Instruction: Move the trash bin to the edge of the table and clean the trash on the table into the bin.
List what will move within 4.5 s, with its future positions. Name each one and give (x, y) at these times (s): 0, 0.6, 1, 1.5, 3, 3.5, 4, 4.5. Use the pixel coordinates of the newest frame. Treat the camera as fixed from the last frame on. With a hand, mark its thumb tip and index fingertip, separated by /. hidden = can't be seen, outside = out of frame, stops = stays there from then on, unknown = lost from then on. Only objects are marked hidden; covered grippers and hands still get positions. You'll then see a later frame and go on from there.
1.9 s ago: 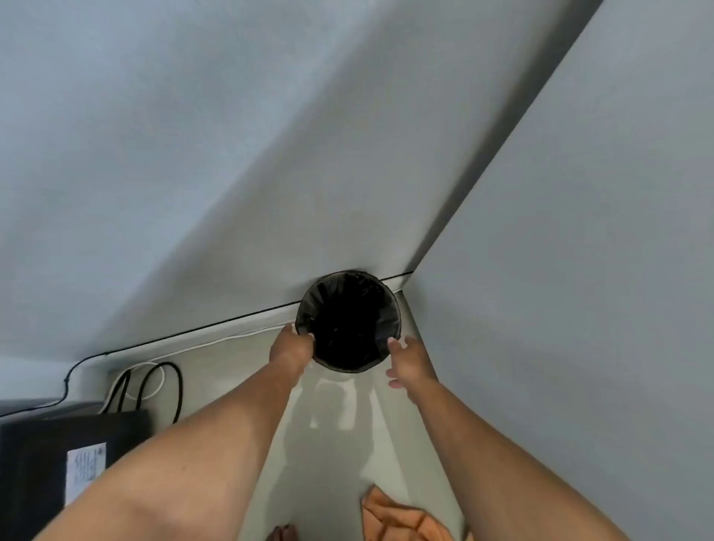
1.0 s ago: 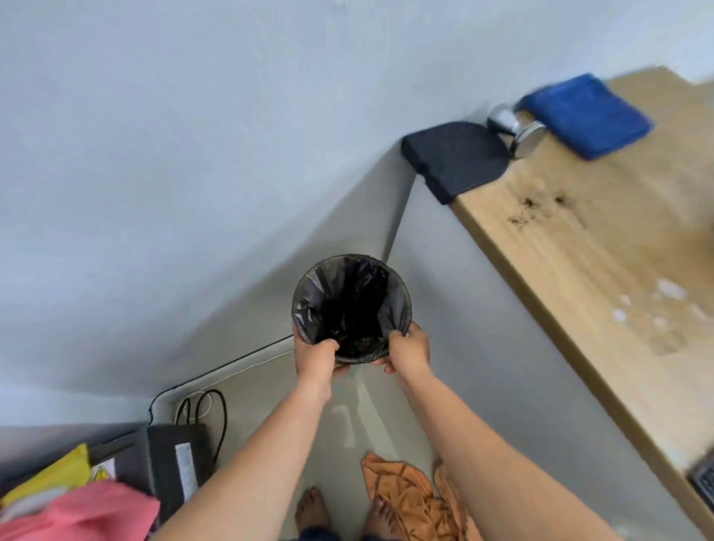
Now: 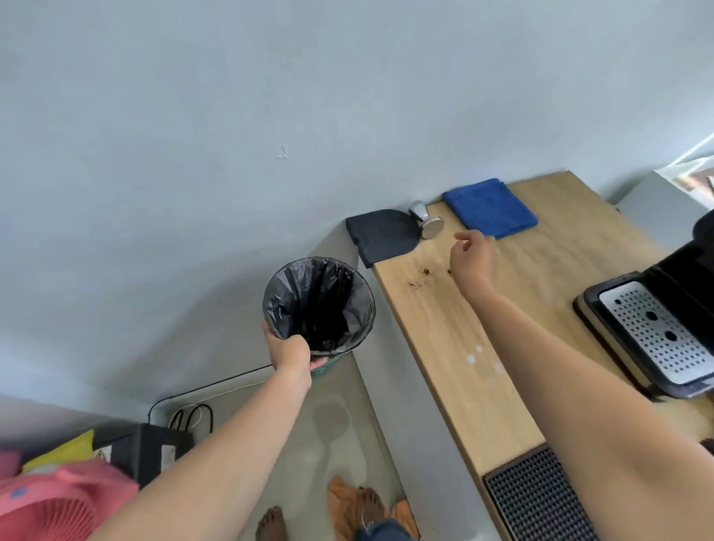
round trash bin with black liner: (319, 307) (330, 306) (331, 304) (335, 315) (327, 333) (340, 324) (327, 328) (340, 322)
blue cloth: (490, 207) (487, 204) (491, 228) (464, 258) (341, 296) (476, 261) (344, 289) (473, 265)
left hand: (296, 354)/(273, 310) (316, 351)/(293, 320) (317, 349)/(294, 318) (317, 362)/(301, 326) (318, 371)/(304, 334) (314, 367)/(300, 327) (314, 360)/(306, 326) (312, 364)/(298, 322)
right hand: (464, 244)/(459, 236) (466, 219)/(492, 200) (495, 238)/(500, 241) (463, 267)/(462, 248) (353, 313)/(349, 285) (462, 275)/(470, 256) (356, 306)/(350, 279) (461, 278)/(466, 258)

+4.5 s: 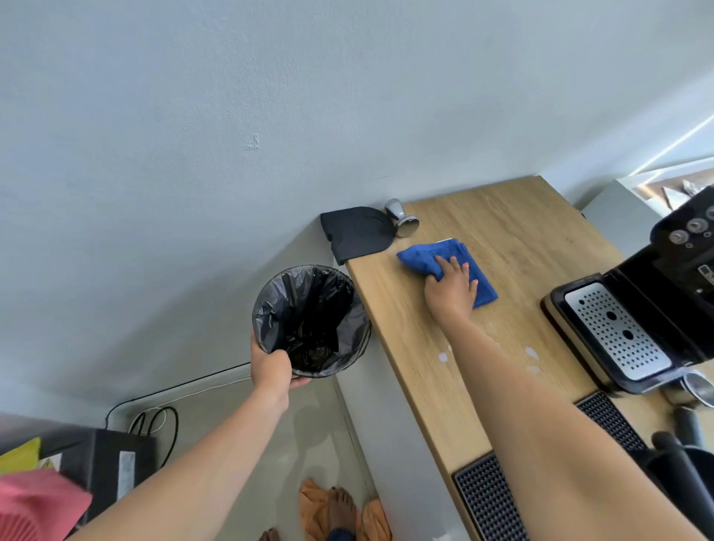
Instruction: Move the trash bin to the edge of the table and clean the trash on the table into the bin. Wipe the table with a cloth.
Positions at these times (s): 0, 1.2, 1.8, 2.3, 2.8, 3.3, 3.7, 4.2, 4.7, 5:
round trash bin with black liner: (311, 321) (310, 340) (312, 329) (310, 325) (295, 328) (301, 367) (305, 375) stops
blue cloth: (446, 265) (367, 297) (445, 232) (456, 278) (430, 276) stops
left hand: (281, 365)/(267, 321) (283, 377)/(276, 336) (279, 369)/(272, 332) (278, 367)/(271, 326) (265, 364)/(262, 329) (278, 384)/(271, 364) (284, 391)/(282, 376) (278, 373)/(279, 363) (287, 307)/(300, 307) (355, 274)/(368, 279)
right hand: (434, 278)/(439, 258) (360, 323)/(358, 291) (451, 257)/(454, 232) (403, 268)/(428, 250) (337, 339)/(363, 331) (329, 385)/(330, 383) (328, 390)/(331, 385) (317, 375)/(323, 370) (303, 346)/(294, 336) (395, 313)/(387, 300)

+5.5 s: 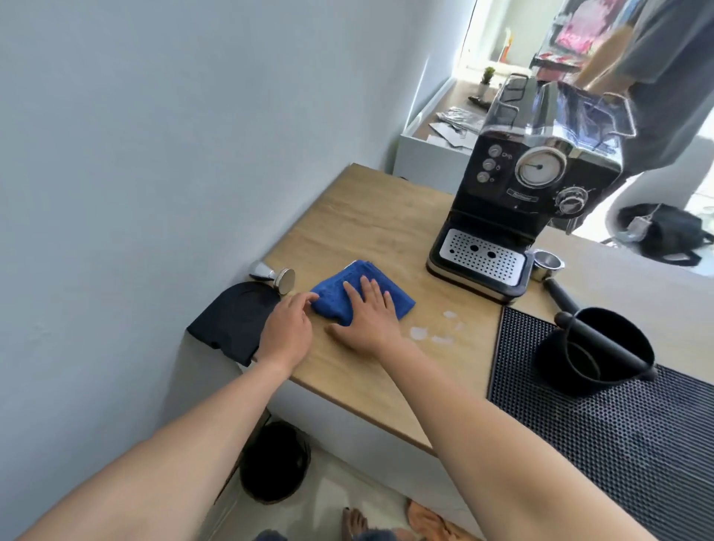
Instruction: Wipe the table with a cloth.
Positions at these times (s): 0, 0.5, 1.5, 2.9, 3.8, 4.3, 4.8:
blue cloth: (361, 292) (455, 299) (436, 313) (380, 333) (451, 333) (401, 338) (361, 300)
left hand: (298, 312)/(315, 296) (342, 306)/(351, 290) (354, 305)/(357, 282) (338, 307)/(344, 282) (338, 307)/(342, 281) (331, 305)/(336, 280) (323, 314)/(326, 283)
right hand: (332, 324)/(349, 282) (459, 312)/(458, 302) (415, 302)/(442, 291) (365, 341)/(381, 308) (436, 347)/(455, 322) (390, 363)/(388, 333) (344, 318)/(341, 293)

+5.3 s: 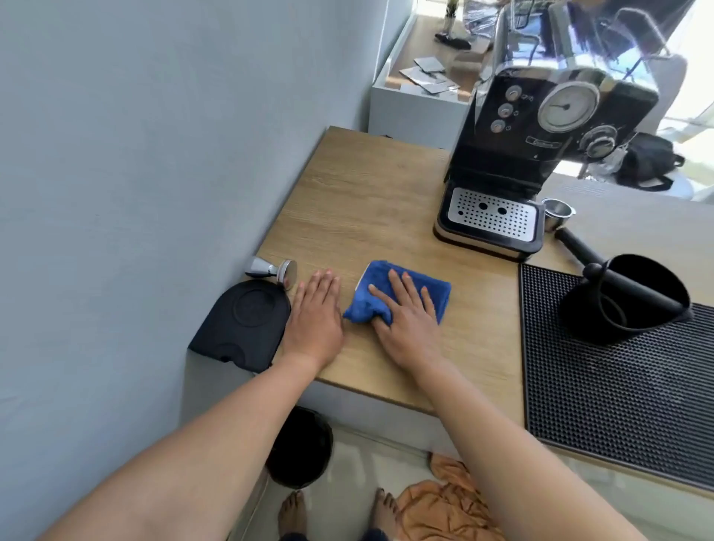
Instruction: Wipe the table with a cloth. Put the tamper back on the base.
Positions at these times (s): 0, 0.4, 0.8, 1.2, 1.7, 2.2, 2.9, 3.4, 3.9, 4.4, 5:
blue cloth: (398, 294) (478, 316) (409, 363) (447, 275) (473, 298) (380, 345) (384, 300) (335, 188) (330, 203) (330, 205) (324, 201)
left hand: (335, 302)/(334, 273) (337, 303)/(334, 274) (339, 309)/(337, 280) (340, 307)/(339, 275) (340, 310)/(337, 277) (329, 305)/(340, 277) (354, 283)/(369, 280) (316, 159)/(308, 165) (303, 184)/(315, 144) (324, 195)/(315, 173) (294, 170)/(303, 165)
right hand: (373, 314)/(372, 283) (463, 333)/(466, 304) (403, 398)/(384, 359) (422, 282)/(432, 253) (460, 318)/(460, 288) (366, 374)/(351, 336) (406, 265)/(385, 272) (371, 184)/(364, 185) (353, 194)/(365, 172) (339, 194)/(355, 174) (331, 179)/(328, 194)

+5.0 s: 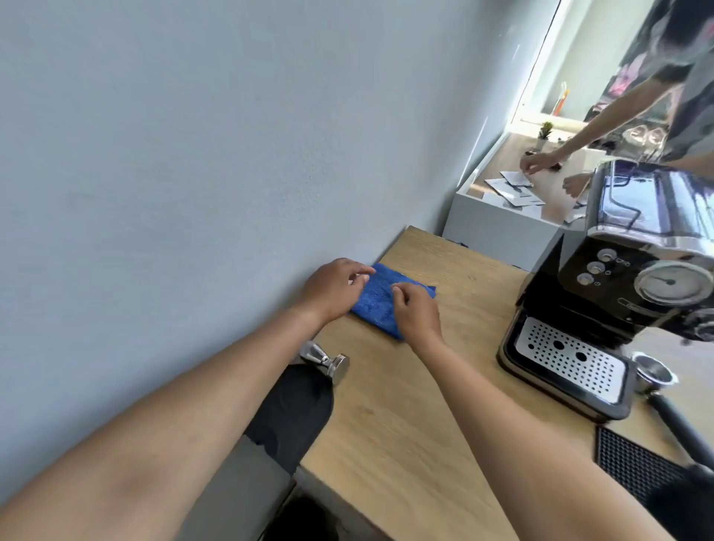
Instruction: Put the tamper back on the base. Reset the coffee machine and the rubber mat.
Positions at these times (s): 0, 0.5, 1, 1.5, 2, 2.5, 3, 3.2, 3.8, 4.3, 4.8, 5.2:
metal coffee tamper: (325, 361) (313, 352) (311, 355) (358, 362) (338, 398) (332, 409) stops
black rubber tamper base: (292, 413) (292, 413) (282, 419) (298, 429) (315, 447) (314, 449) (311, 449) (313, 446) (332, 415) stops
left hand: (364, 277)/(373, 273) (261, 404)/(262, 417) (267, 428)/(262, 438) (284, 445)/(280, 447) (305, 458)/(296, 462) (308, 460)/(300, 462) (309, 459)/(303, 461) (306, 454)/(276, 450) (331, 381)/(344, 368) (456, 388)/(467, 380) (511, 378)/(506, 361) (541, 389)/(518, 340)
right hand: (397, 288)/(391, 301) (305, 351)/(319, 337) (320, 364)/(320, 361) (351, 358)/(359, 330) (330, 396)/(333, 370) (329, 408)/(327, 385) (326, 416)/(325, 391) (323, 417)/(325, 389) (421, 396)/(415, 391) (571, 448)/(555, 432) (611, 438)/(628, 426) (577, 414)/(655, 410)

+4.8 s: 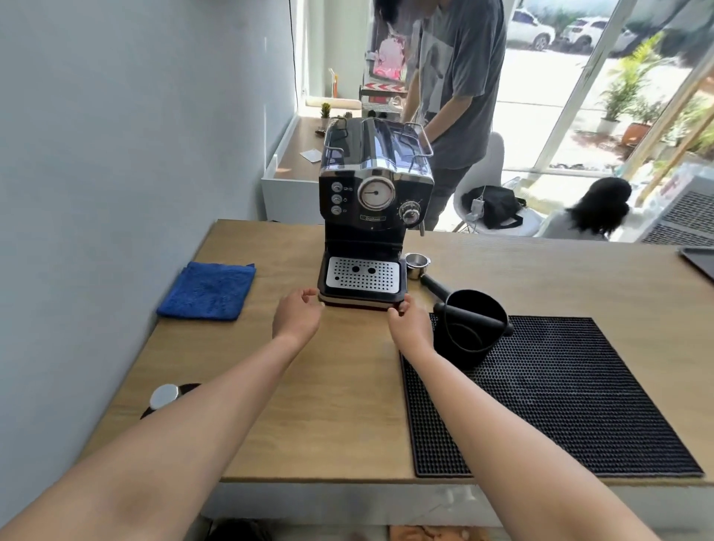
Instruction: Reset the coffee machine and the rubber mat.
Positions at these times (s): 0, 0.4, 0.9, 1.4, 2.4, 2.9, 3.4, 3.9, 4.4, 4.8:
portafilter with black handle: (426, 278) (426, 278) (426, 278) (426, 278) (426, 274) (426, 261) (365, 248) stops
left hand: (318, 301)/(314, 291) (346, 300)/(323, 274) (341, 295)/(331, 271) (342, 274)/(330, 258) (341, 277)/(328, 259) (341, 277)/(326, 260) (341, 278)/(327, 262) (340, 278)/(325, 262) (337, 278)/(326, 260) (349, 276)/(346, 266)
right hand: (391, 309)/(401, 298) (375, 306)/(417, 282) (383, 299)/(405, 275) (388, 281)/(397, 269) (429, 295)/(443, 283) (444, 272)/(444, 270) (392, 259)/(386, 257) (384, 261)/(382, 256) (386, 263)/(384, 250) (398, 261)/(404, 251)

